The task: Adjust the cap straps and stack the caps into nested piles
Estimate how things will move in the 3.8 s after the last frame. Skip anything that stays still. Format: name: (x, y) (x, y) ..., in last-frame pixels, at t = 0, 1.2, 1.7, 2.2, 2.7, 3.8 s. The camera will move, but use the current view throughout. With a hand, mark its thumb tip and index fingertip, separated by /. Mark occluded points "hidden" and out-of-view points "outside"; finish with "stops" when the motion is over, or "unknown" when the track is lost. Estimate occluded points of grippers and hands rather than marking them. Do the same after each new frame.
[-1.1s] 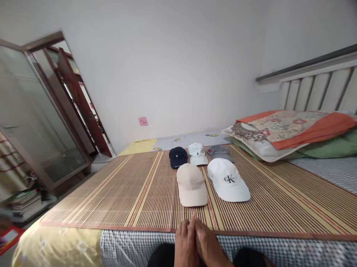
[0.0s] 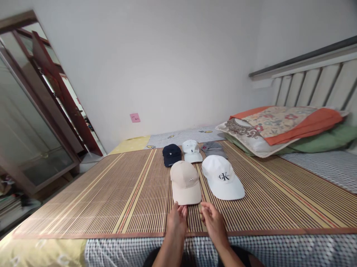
left hand: (178, 201)/(178, 200) (169, 177)/(169, 178) (173, 178)/(174, 178) (170, 177)/(172, 176) (170, 171)/(171, 173) unknown
right hand: (202, 204)/(200, 204) (198, 204)/(197, 207) (192, 199)/(193, 204) (195, 161)/(195, 166) (201, 160)/(197, 164) (196, 166)/(195, 168)

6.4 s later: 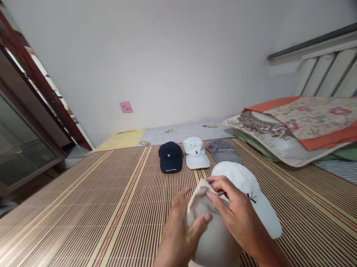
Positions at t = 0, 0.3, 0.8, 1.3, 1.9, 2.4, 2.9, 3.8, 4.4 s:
beige baseball cap: (209, 226) (189, 219) (140, 222) (121, 222) (99, 234) stops
white CK logo cap: (247, 189) (247, 189) (247, 189) (247, 189) (235, 193) (192, 196) (187, 194) hidden hidden
left hand: (203, 208)/(201, 197) (171, 192)/(174, 202) (106, 203)/(101, 198) (165, 211)/(167, 209) (149, 199)/(146, 201) (172, 190)/(179, 183) (173, 201)/(165, 173) (189, 220)/(190, 235) (153, 197)/(158, 200)
right hand: (209, 188)/(209, 194) (201, 195)/(201, 175) (183, 237)/(179, 212) (174, 243)/(165, 218) (239, 186)/(240, 183) (217, 184)/(217, 187) (215, 189)/(210, 185) (217, 213)/(203, 199) (226, 251)/(206, 189)

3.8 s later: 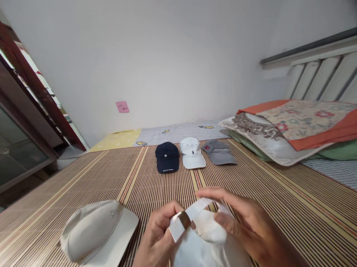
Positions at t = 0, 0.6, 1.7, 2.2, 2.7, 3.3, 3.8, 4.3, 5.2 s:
white CK logo cap: (205, 239) (188, 229) (128, 215) (145, 197) (117, 234) (98, 235) stops
navy baseball cap: (167, 157) (167, 157) (167, 157) (167, 157) (167, 157) (167, 157) (164, 160) (172, 188) (175, 186)
left hand: (185, 217)/(186, 232) (150, 196)/(155, 199) (92, 204)/(101, 179) (72, 216)/(69, 206) unknown
right hand: (212, 210)/(199, 197) (220, 245)/(202, 188) (163, 223)/(158, 225) (182, 200)/(180, 196) (147, 233)/(150, 216) (167, 179)/(166, 178) (169, 170)/(169, 166) (193, 197)/(191, 190) (208, 194)/(206, 189)

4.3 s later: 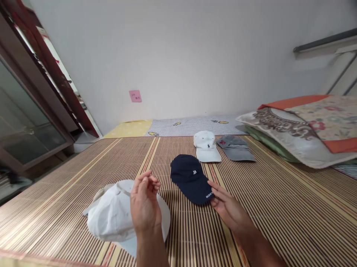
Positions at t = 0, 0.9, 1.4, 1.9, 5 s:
navy baseball cap: (191, 178) (199, 175) (245, 192) (241, 216) (190, 188)
left hand: (148, 176)/(149, 173) (167, 176)/(169, 163) (192, 183)/(192, 170) (193, 185)/(191, 179) (145, 179)/(147, 169)
right hand: (212, 188)/(208, 182) (229, 188)/(226, 182) unknown

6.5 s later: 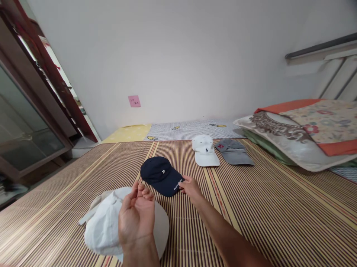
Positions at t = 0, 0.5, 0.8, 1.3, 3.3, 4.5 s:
white polo logo cap: (205, 150) (205, 150) (205, 150) (207, 167) (236, 231) (248, 222)
left hand: (137, 190)/(135, 184) (139, 189)/(137, 185) (143, 187)/(141, 183) (153, 185)/(152, 182) (206, 195)/(205, 180) (203, 189)/(196, 183)
right hand: (178, 180)/(179, 177) (191, 173)/(194, 169) (206, 162)/(208, 161) (230, 175)/(236, 178) (230, 183)/(226, 180) (246, 184)/(231, 178)

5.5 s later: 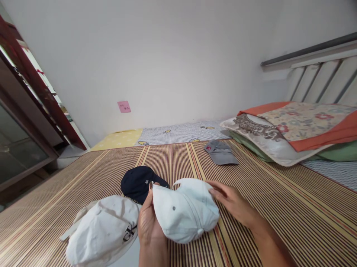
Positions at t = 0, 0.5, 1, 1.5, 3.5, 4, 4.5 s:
white polo logo cap: (186, 210) (215, 205) (203, 191) (201, 180) (152, 186) stops
gray baseball cap: (220, 152) (220, 152) (220, 152) (220, 152) (221, 168) (212, 166) (212, 174)
right hand: (210, 189)/(203, 182) (225, 178)/(218, 169) (226, 174)/(218, 168) (220, 179)/(215, 174) (237, 179)/(241, 178) (222, 170)/(219, 166) (232, 169)/(222, 170)

